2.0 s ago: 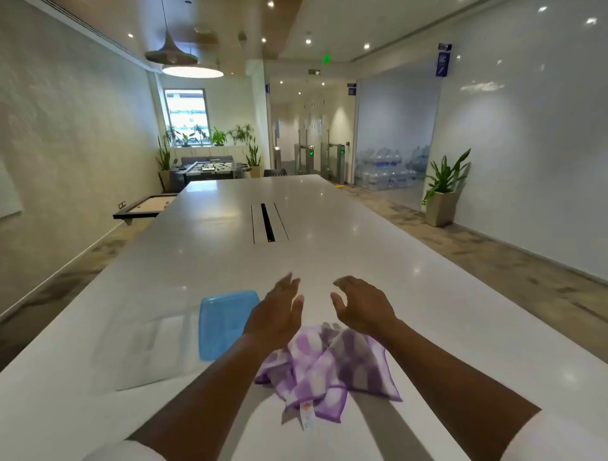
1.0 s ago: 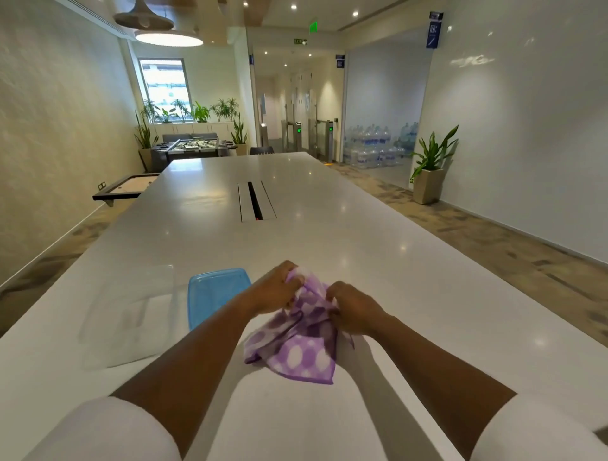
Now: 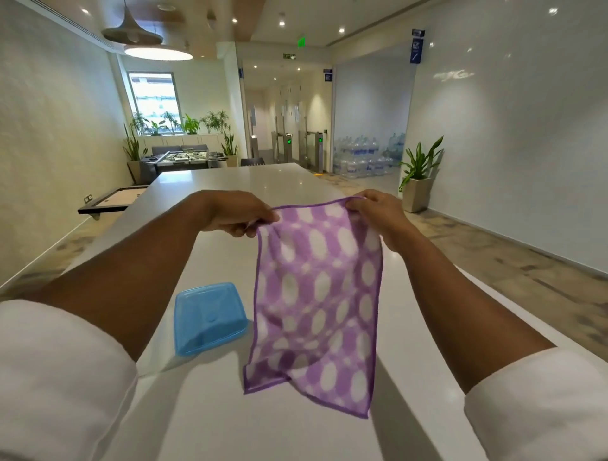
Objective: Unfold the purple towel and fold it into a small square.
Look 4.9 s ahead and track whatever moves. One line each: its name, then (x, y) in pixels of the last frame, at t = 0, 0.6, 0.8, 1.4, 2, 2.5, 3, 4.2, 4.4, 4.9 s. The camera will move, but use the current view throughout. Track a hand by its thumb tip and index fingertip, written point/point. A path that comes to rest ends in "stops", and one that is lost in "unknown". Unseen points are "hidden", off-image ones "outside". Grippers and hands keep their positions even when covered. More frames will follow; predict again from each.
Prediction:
purple patterned towel: (316, 302) (306, 284) (306, 308) (304, 312) (304, 314) (306, 315) (310, 314) (312, 315) stops
left hand: (275, 220)/(264, 232) (258, 228)/(266, 222) (260, 273)/(267, 267) (258, 323)/(255, 323) (250, 328)/(256, 327) (253, 335)/(253, 336) (274, 316)/(273, 302) (323, 334)/(321, 325) (332, 354)/(323, 332) (338, 361)/(325, 330)
right hand: (346, 203)/(346, 205) (344, 223)/(343, 222) (344, 246)/(342, 270) (345, 325)/(351, 320) (355, 318)/(353, 320) (355, 334)/(365, 337) (353, 321)/(367, 317) (321, 329)/(330, 334) (339, 327)/(346, 319) (355, 328)/(351, 331)

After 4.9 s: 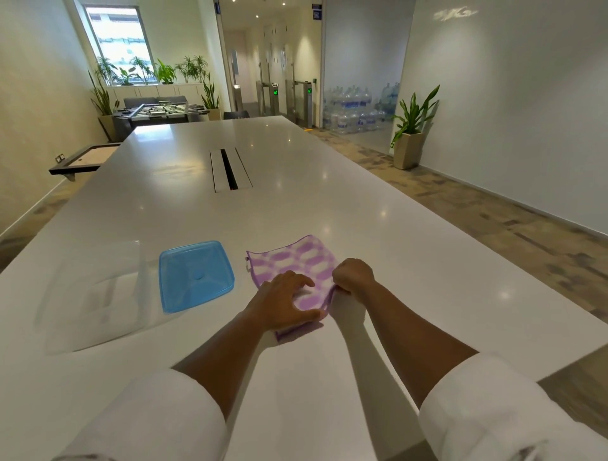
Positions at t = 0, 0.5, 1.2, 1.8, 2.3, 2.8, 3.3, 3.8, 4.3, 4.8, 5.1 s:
purple patterned towel: (302, 271) (301, 266) (306, 287) (316, 297) (311, 299) (312, 303) (313, 303) (315, 302) (319, 303) (321, 300) (309, 301)
left hand: (324, 312)/(312, 283) (290, 286)/(294, 270) (271, 268)/(267, 265) (283, 289)/(281, 287) (278, 281)/(269, 284) (310, 278)/(310, 268) (310, 290)/(303, 271) (310, 288)/(304, 271) (301, 284)/(303, 289) (298, 291)/(300, 292) (300, 285)/(303, 292)
right hand: (341, 281)/(338, 284) (324, 273)/(336, 270) (334, 258)/(343, 267) (349, 278)/(353, 282) (346, 279)/(353, 280) (317, 280)/(321, 267) (318, 288)/(322, 273) (326, 279)/(338, 268) (333, 285)/(350, 290) (338, 290)/(344, 288) (317, 273)/(324, 274)

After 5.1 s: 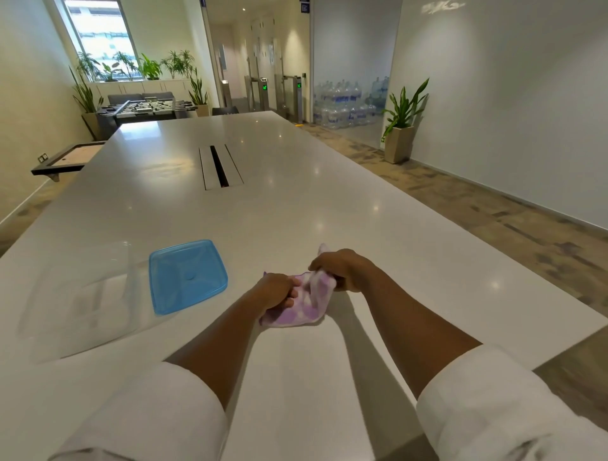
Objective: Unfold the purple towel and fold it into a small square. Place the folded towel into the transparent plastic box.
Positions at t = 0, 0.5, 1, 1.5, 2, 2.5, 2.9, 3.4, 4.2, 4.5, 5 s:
purple patterned towel: (304, 298) (283, 301) (281, 300) (297, 306) (298, 301) (281, 283) (246, 240) (160, 230) (8, 262) (11, 270) (44, 292)
left hand: (295, 282)/(298, 290) (285, 254)/(299, 280) (274, 268)/(273, 257) (299, 286)/(298, 275) (294, 286)/(292, 266) (281, 263)/(266, 247) (247, 228)/(241, 245) (176, 239)/(176, 227) (41, 264)/(57, 236) (37, 262)/(41, 248) (61, 277)/(74, 279)
right hand: (311, 269)/(319, 271) (279, 271)/(282, 283) (282, 287)/(280, 284) (294, 277)/(294, 273) (300, 289)/(306, 293) (290, 273)/(291, 276) (265, 244)/(260, 235) (193, 231)/(202, 213) (68, 248)/(73, 229) (74, 249)/(82, 240) (106, 264)/(115, 267)

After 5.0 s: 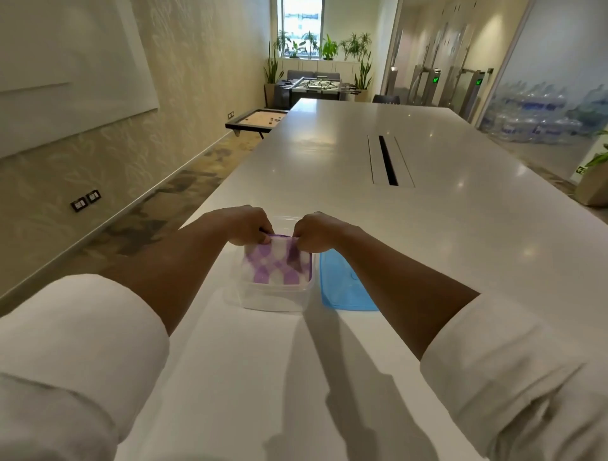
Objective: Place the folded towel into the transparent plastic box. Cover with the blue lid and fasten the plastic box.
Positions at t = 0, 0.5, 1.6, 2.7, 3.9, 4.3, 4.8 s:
purple patterned towel: (274, 261) (276, 275) (271, 279) stops
blue plastic lid: (345, 281) (345, 281) (361, 277) (352, 240) (275, 240) (276, 245) (276, 248)
left hand: (265, 239)/(271, 243) (265, 263)/(272, 252) (352, 248)/(349, 241) (368, 192)/(365, 214) (248, 214)/(248, 223) (250, 216)/(241, 223) (246, 222)/(245, 235)
right hand: (300, 241)/(303, 244) (298, 252)/(292, 248) (386, 253)/(388, 252) (362, 209)/(355, 217) (309, 232)/(310, 238) (308, 230)/(317, 234) (311, 231)/(323, 240)

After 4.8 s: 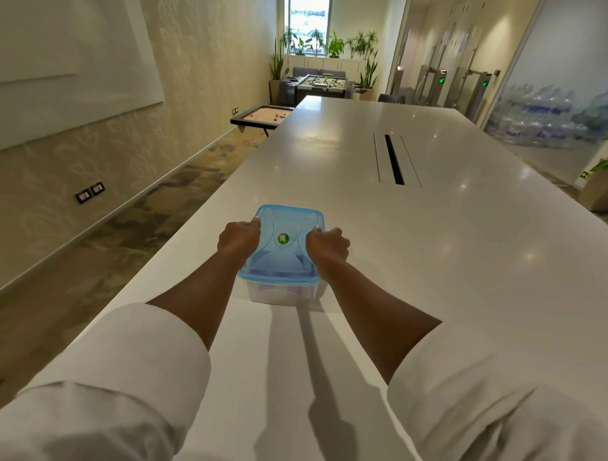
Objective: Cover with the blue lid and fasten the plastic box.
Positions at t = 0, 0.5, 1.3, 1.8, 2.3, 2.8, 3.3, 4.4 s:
left hand: (256, 216)/(254, 229) (256, 219)/(252, 233) (260, 212)/(249, 224) (261, 208)/(258, 217) (261, 208)/(258, 217) (262, 208)/(257, 216) (266, 212)/(255, 214) (258, 233)/(252, 237)
right hand: (320, 227)/(330, 236) (323, 231)/(326, 241) (320, 230)/(327, 236) (320, 220)/(327, 234) (320, 212)/(325, 224) (319, 213)/(326, 227) (327, 225)/(333, 243) (327, 251)/(328, 267)

